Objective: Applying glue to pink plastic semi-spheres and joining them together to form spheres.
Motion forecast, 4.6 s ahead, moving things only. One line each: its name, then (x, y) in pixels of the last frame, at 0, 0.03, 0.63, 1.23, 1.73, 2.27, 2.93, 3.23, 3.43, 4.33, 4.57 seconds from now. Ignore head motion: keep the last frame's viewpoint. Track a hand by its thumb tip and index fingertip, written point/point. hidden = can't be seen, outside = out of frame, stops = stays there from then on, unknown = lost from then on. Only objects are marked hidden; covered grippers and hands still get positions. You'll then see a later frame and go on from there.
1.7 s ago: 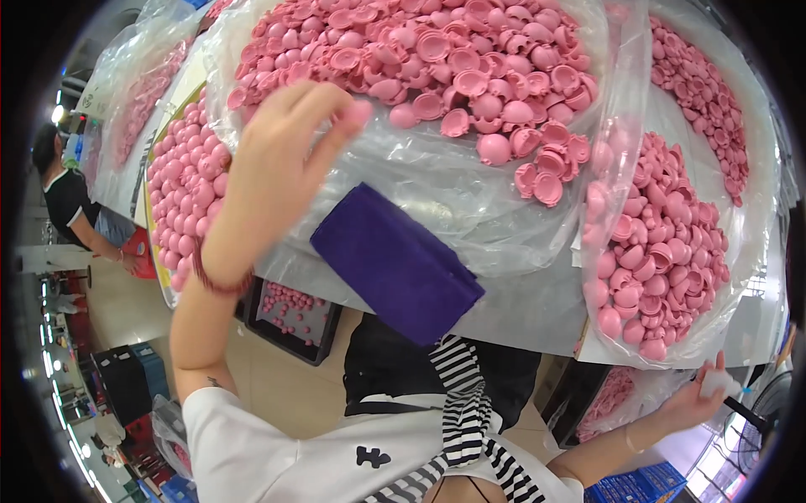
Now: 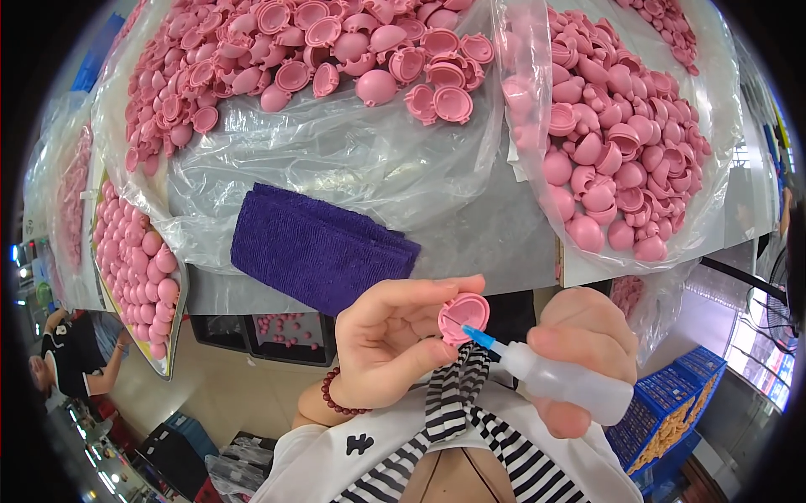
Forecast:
glue bottle with blue nozzle: (564, 381) (567, 382) (624, 365) (730, 213) (730, 213) (730, 213) (730, 213) (730, 213) (730, 213) (739, 238) (739, 264)
pink plastic half-shell: (457, 314) (462, 318) (454, 321) (451, 337) (475, 321) (419, 311) (481, 331) (470, 323) (467, 329) (304, 357) hidden
pink plastic domed half-shell: hidden hidden hidden hidden (638, 282) (475, 265) (492, 325) (474, 320) (471, 326) (306, 354) hidden
right hand: (532, 449)/(538, 340) (536, 449)/(542, 339) (615, 422)/(644, 308) (713, 241)/(734, 244) (589, 292)/(639, 244) (490, 287)/(487, 246) (482, 341)/(496, 303) (487, 338)/(493, 332) (490, 343)/(496, 341) (753, 242)/(746, 223) (758, 270)/(748, 231)

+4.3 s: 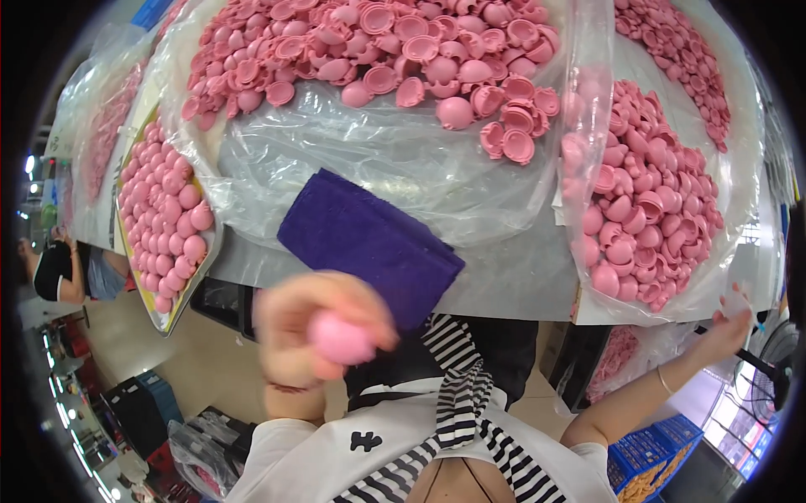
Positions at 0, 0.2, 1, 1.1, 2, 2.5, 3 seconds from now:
glue bottle with blue nozzle: (735, 304) (730, 326) (588, 356) (568, 348) (588, 399) (591, 382) (712, 319)
left hand: (341, 350)/(350, 298) (151, 212)/(138, 195) (466, 339)/(481, 321) (474, 350)/(484, 296) (473, 360)/(487, 308) (478, 365)/(487, 313) (462, 360)/(482, 318)
right hand: (748, 309)/(744, 291) (747, 332)/(744, 298) (593, 397)/(584, 312) (566, 388)/(574, 298) (569, 474)/(568, 371) (556, 451)/(577, 350) (709, 330)/(730, 311)

